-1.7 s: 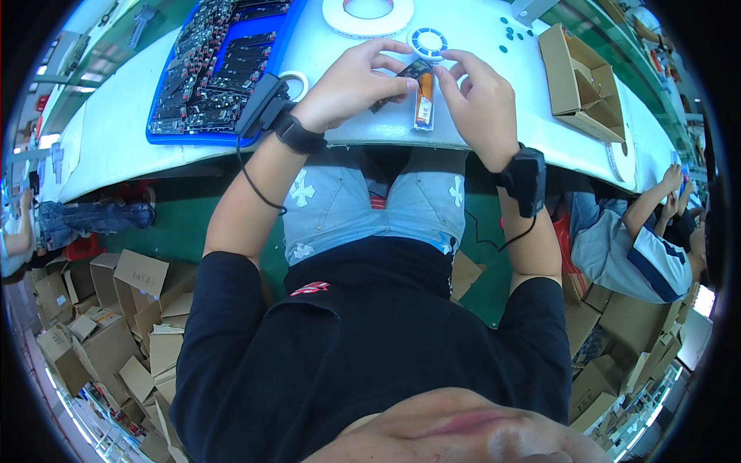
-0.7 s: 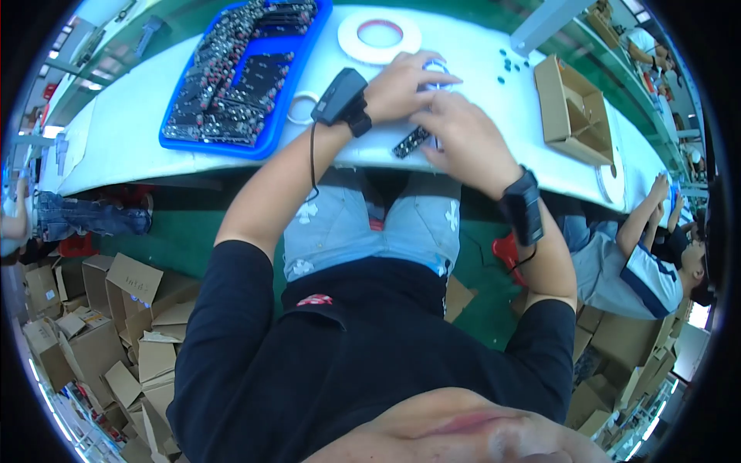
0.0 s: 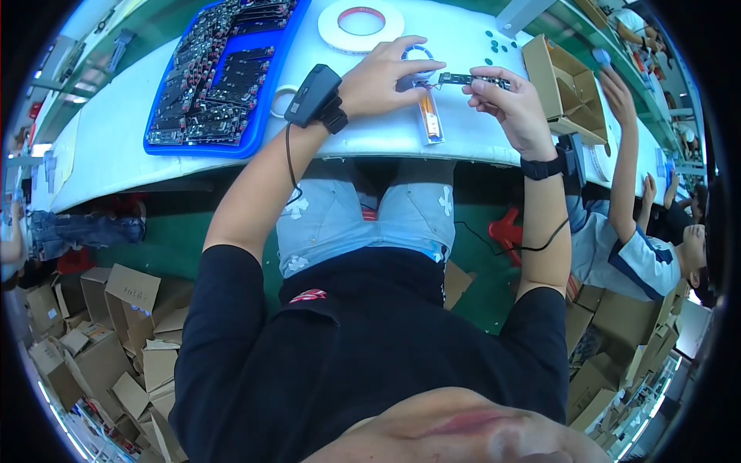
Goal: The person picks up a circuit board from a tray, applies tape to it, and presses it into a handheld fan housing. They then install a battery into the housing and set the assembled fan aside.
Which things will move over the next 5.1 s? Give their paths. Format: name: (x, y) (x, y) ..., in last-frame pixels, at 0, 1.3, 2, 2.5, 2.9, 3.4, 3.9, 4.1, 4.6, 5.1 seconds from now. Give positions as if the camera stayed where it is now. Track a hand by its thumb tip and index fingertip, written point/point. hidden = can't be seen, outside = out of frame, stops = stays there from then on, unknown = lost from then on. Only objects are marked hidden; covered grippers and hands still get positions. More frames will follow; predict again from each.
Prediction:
lavender handheld fan housing: (425, 90) (426, 92) (427, 90) (430, 94) (428, 91) (425, 91) (425, 92) (423, 89) (470, 6) outside
black circuit board: (472, 80) (449, 97) (439, 112) (444, 108) (440, 107) (431, 110) (429, 112) (427, 112) (476, 10) hidden
left hand: (420, 86)/(440, 66) (425, 88)/(441, 68) (406, 89)/(422, 82) (403, 89)/(420, 82) (406, 79)/(416, 54) (421, 94)/(405, 41) (424, 96)/(411, 39) (416, 84)/(412, 38) (418, 47)/(423, 47) (421, 52)/(424, 50)
right hand: (477, 80)/(470, 71) (441, 101)/(450, 102) (427, 120)/(450, 116) (437, 115)/(451, 107) (431, 115)/(446, 106) (421, 118)/(435, 104) (435, 140)/(436, 99) (419, 141)/(428, 101) (466, 11)/(482, 11) outside

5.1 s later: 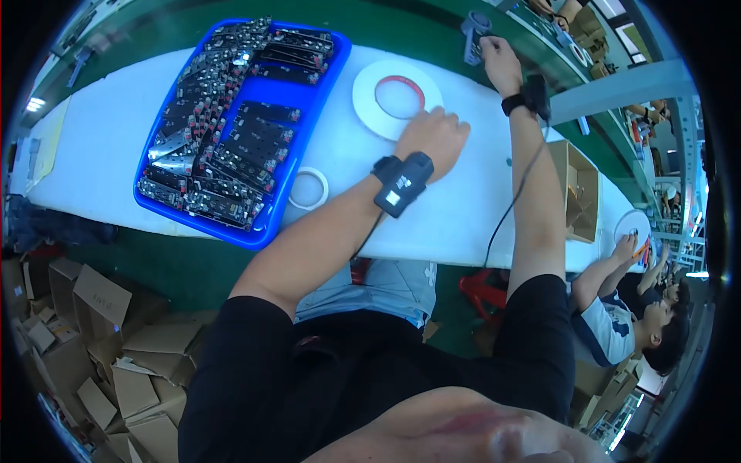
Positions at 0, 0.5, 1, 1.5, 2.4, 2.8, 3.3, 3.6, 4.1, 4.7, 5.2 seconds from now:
left hand: (445, 138)/(448, 135) (454, 121)/(452, 107) (443, 116)/(438, 107) (438, 117)/(434, 110) (445, 119)/(442, 110) (447, 119)/(447, 109) (449, 129)/(451, 124) (456, 150)/(451, 144) (423, 264)/(422, 250) (431, 221)/(429, 212) (447, 155)/(439, 153)
right hand: (474, 45)/(480, 38) (477, 114)/(468, 93) (471, 118)/(462, 96) (468, 120)/(459, 99) (458, 122)/(448, 107) (455, 121)/(446, 107) (459, 118)/(449, 107) (465, 118)/(456, 108) (468, 107)/(459, 101) (464, 108)/(458, 99) (461, 99)/(459, 94)

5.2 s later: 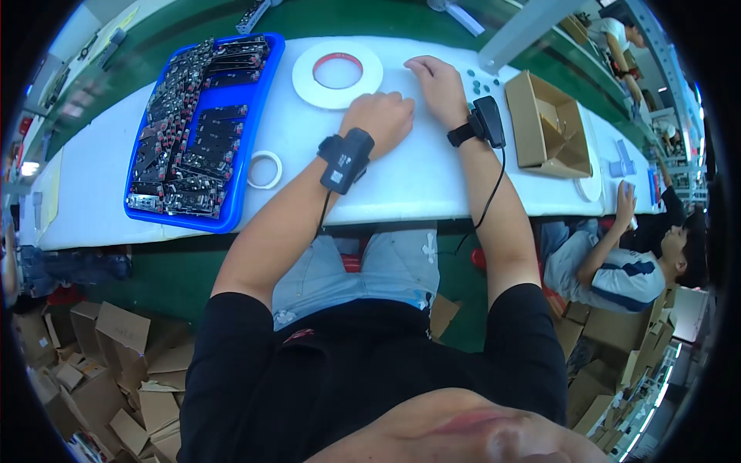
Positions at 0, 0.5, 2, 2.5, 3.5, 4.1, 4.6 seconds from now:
lavender handheld fan housing: (456, 13) (457, 12) (396, 149) (398, 152) stops
large white tape roll: (337, 72) (337, 72) (337, 71) (354, 71) (381, 109) (357, 87) (341, 72)
small piece of white tape: hidden hidden hidden hidden (435, 163) (400, 200) (397, 198)
left hand: (408, 116)/(400, 117) (417, 125)/(413, 124) (348, 95)/(343, 73) (370, 112)/(355, 77) (387, 110)/(379, 93) (363, 81)/(360, 66) (392, 109)/(400, 97)
right hand: (411, 61)/(410, 58) (469, 31)/(477, 31) (412, 149)/(421, 156) (420, 125)/(435, 103) (425, 150)/(449, 135) (408, 175)/(393, 138) (399, 175)/(385, 149)

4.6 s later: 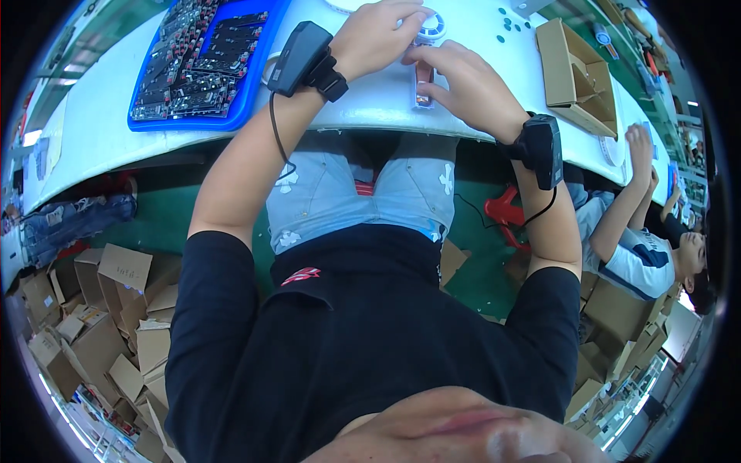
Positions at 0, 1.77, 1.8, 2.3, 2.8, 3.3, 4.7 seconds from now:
black circuit board: hidden outside outside (376, 25) (409, 47) (387, 57) (387, 63)
left hand: (421, 18)/(429, 12) outside outside (378, 34)/(367, 28) (409, 52)/(414, 58) (394, 36)/(410, 46) (402, 57)/(402, 67)
right hand: (423, 87)/(410, 60) (440, 76)/(453, 56) (444, 70)/(451, 53) (401, 46)/(406, 39) (429, 52)/(433, 46) (420, 46)/(426, 39) (418, 58)/(411, 44)

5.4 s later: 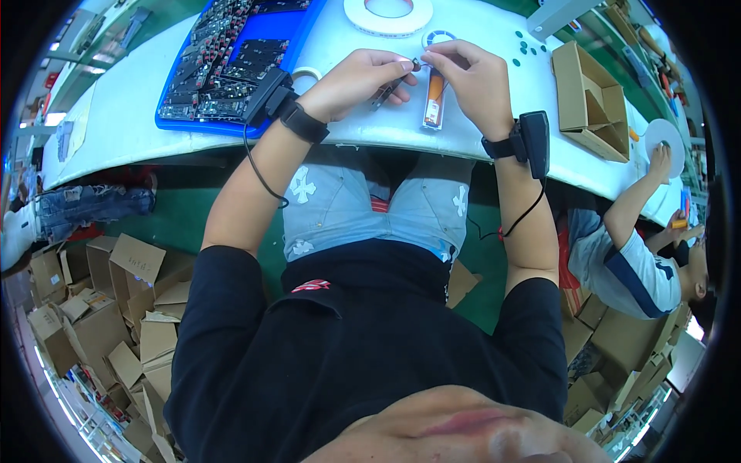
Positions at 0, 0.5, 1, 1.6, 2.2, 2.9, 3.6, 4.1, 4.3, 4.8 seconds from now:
black circuit board: (394, 84) (396, 85) (395, 85) (393, 90) (454, 111) (478, 80) (451, 98) (448, 101) (447, 100) (456, 99)
left hand: (410, 66)/(415, 71) (410, 62)/(419, 68) (412, 63)/(419, 69) (412, 76)/(418, 80) (440, 85)/(447, 74) (443, 65)/(460, 54) (443, 66)/(452, 53) (419, 76)/(436, 74) (421, 75)/(438, 72) (434, 69)/(443, 49)
right hand: (429, 60)/(426, 52) (427, 67)/(427, 57) (427, 69)/(426, 57) (428, 74)/(423, 64) (454, 93)/(459, 77) (463, 77)/(473, 70) (440, 102)/(463, 100) (438, 103)/(461, 106) (440, 106)/(464, 107) (448, 111)/(463, 99)

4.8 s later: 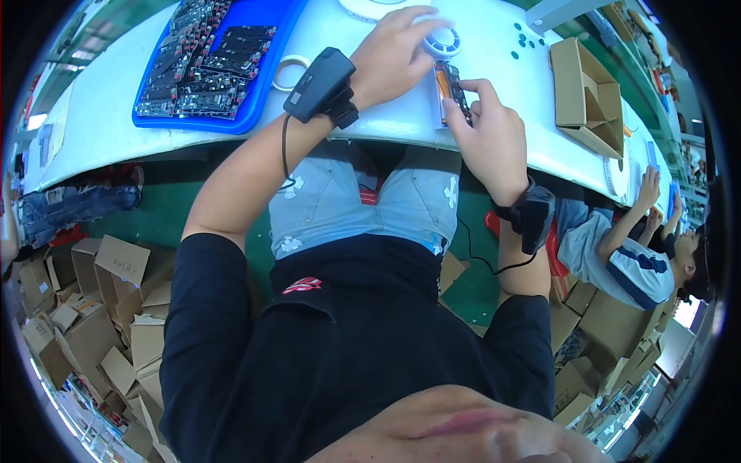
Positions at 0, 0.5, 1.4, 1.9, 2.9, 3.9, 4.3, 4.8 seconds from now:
lavender handheld fan housing: (443, 72) (442, 65) (440, 78) outside hidden outside stops
black circuit board: (459, 94) (447, 93) (442, 98) hidden hidden outside stops
lavender handheld fan housing: hidden hidden hidden hidden outside (442, 47) (449, 61) (449, 60)
large white tape roll: (382, 3) (382, 3) (382, 3) (382, 3) (382, 3) outside outside (390, 15)
left hand: (432, 59)/(443, 39) (442, 74)/(430, 15) (443, 65)/(439, 21) (437, 79)/(437, 33) (442, 97)/(458, 80) (375, 17)/outside (400, 23)/(382, 7) (393, 42)/(378, 25)
right hand: (447, 104)/(463, 92) (435, 103)/(451, 86) (441, 128)/(450, 83) (501, 17)/(514, 18) outside (441, 75)/(450, 76) (459, 77)/(459, 62) (461, 84)/(456, 69)

